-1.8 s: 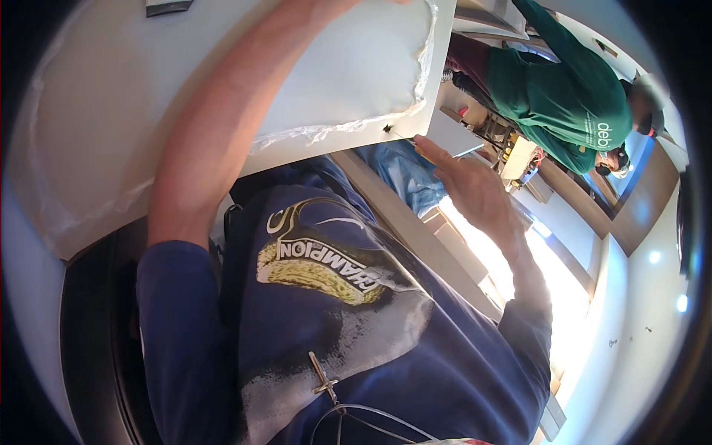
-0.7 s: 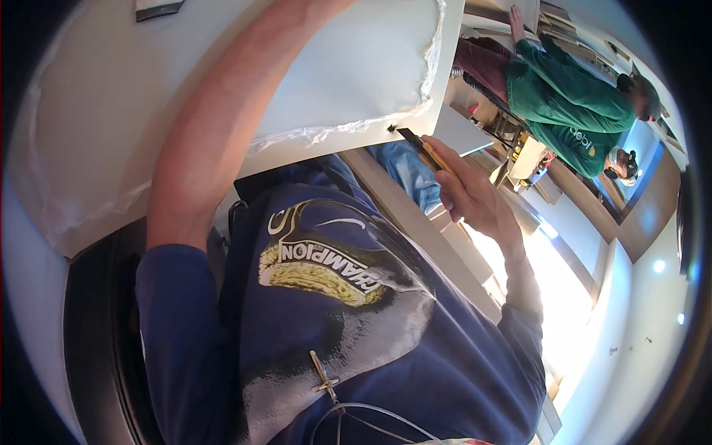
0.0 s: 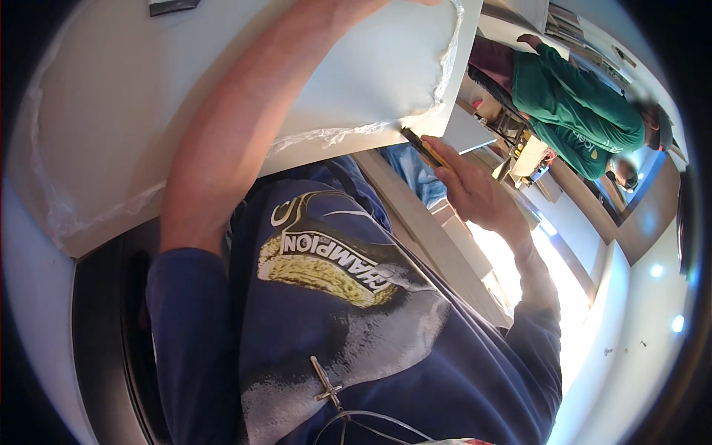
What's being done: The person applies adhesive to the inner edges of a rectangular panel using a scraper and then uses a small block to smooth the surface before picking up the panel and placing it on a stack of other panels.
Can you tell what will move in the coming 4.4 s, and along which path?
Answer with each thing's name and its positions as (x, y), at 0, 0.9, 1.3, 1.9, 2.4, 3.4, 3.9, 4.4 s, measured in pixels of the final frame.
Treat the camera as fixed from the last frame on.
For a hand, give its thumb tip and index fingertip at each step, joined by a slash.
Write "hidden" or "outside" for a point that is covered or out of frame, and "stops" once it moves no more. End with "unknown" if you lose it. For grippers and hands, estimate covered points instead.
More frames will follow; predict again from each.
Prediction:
yellow utility knife: (431, 154) (434, 148) (425, 157) (436, 163) (430, 160) (422, 142) (471, 102) (360, 146)
right hand: (441, 169)/(430, 137) (449, 161)/(430, 138) (432, 181)/(426, 147) (446, 184)/(444, 149) (442, 176)/(433, 147) (422, 157)/(424, 120) (479, 135)/(479, 98) (350, 169)/(366, 123)

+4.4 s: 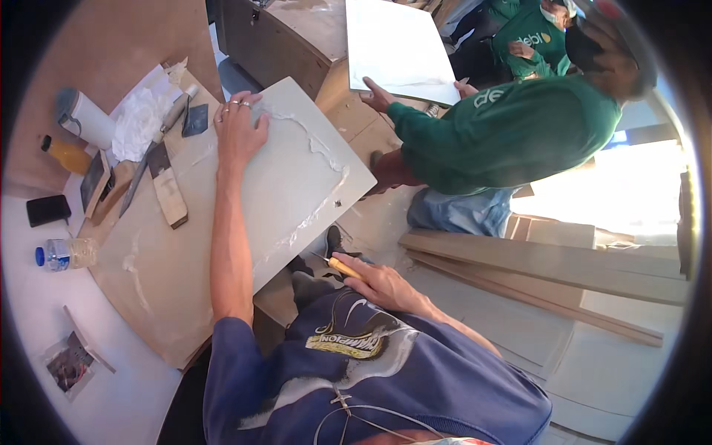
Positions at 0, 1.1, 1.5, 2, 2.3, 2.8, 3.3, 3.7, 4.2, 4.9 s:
yellow utility knife: (344, 267) (388, 257) (392, 261) (387, 262) (388, 270) (369, 263) (288, 290) (280, 277) (281, 278) (288, 287)
small gray sanding block: hidden hidden hidden hidden hidden (169, 234) (145, 259) stops
left hand: (264, 115)/(257, 97) (283, 206)/(285, 192) (279, 206)/(282, 194) (275, 201)/(272, 186) (265, 196)/(263, 183) (177, 227)/(171, 217) (146, 250)/(141, 242) stops
right hand: (348, 283)/(337, 252) (391, 268)/(389, 250) (395, 270)/(393, 255) (391, 272)/(388, 256) (391, 279)/(389, 263) (373, 273)/(370, 255) (294, 299)/(285, 282) (287, 288)/(278, 271) (290, 287)/(281, 270) (295, 295)/(287, 280)

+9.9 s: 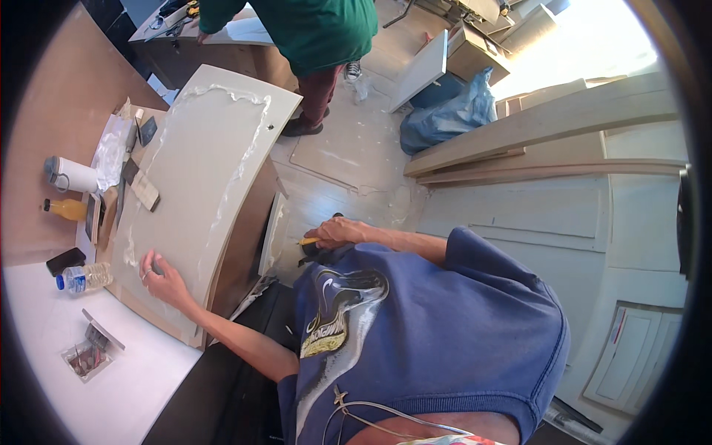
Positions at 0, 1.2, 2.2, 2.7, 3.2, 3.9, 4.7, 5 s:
yellow utility knife: (309, 240) (359, 189) (373, 200) (370, 211) (366, 213) (358, 205) (272, 140) (272, 140)
small gray sanding block: (157, 267) (143, 273) (144, 269) (147, 274) stops
left hand: (156, 257)/(153, 252) (141, 265)/(137, 258) (144, 266)/(140, 257) (147, 269)/(142, 260) stops
right hand: (318, 246)/(307, 235) (368, 198)/(356, 190) (380, 208)/(369, 196) (378, 218)/(365, 207) (373, 221)/(361, 209) (365, 213)/(351, 201) (281, 143)/(268, 131) (283, 144)/(266, 135)

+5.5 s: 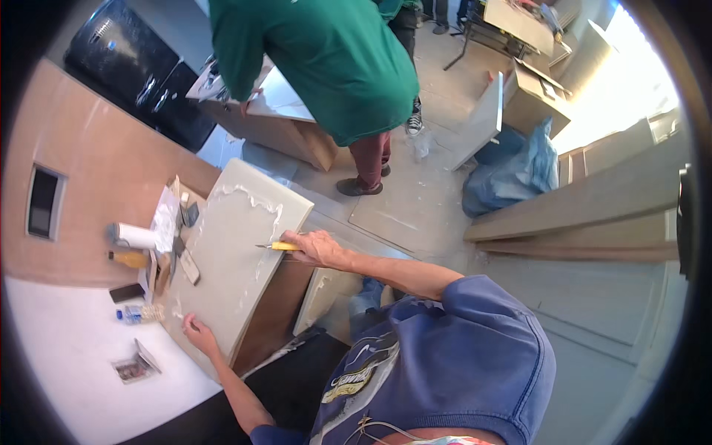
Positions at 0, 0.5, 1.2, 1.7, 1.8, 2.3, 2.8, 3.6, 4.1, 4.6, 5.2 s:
yellow utility knife: (285, 246) (287, 245) (284, 245) (286, 244) (284, 245) (290, 246) (291, 246) (292, 244) (293, 244) (293, 242) (315, 225)
right hand: (294, 253)/(285, 239) (294, 255)/(284, 240) (291, 256)/(282, 237) (293, 254)/(284, 236) (290, 255)/(282, 238) (290, 253)/(285, 237) (294, 253)/(285, 238) (296, 252)/(286, 235) (297, 251)/(286, 234) (298, 249)/(287, 232) (313, 237)/(311, 221)

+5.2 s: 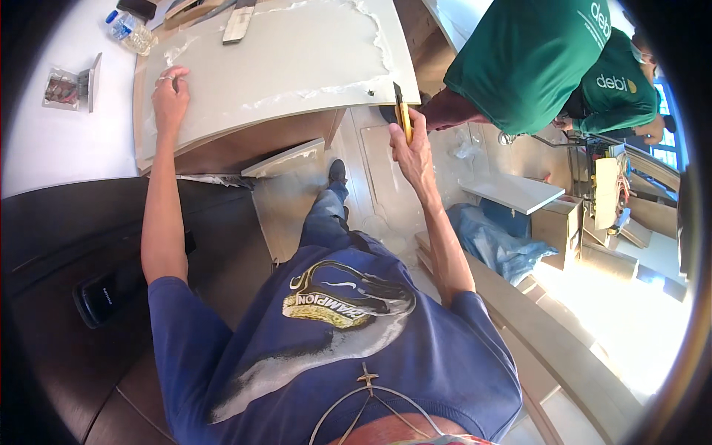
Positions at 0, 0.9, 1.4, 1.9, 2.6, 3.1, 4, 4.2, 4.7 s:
yellow utility knife: (404, 118) (408, 96) (413, 101) (423, 95) (399, 39) (366, 107) (185, 128) (179, 127) (178, 127)
small gray sanding block: (176, 83) (175, 93) hidden hidden hidden hidden (162, 163) stops
right hand: (393, 123)/(402, 111) (423, 101)/(412, 87) (436, 98)/(418, 89) (435, 97)/(421, 88) (409, 55)/(402, 41) (369, 117)/(359, 101) (194, 126)/(185, 120) (187, 124)/(179, 120) (184, 123)/(178, 121)

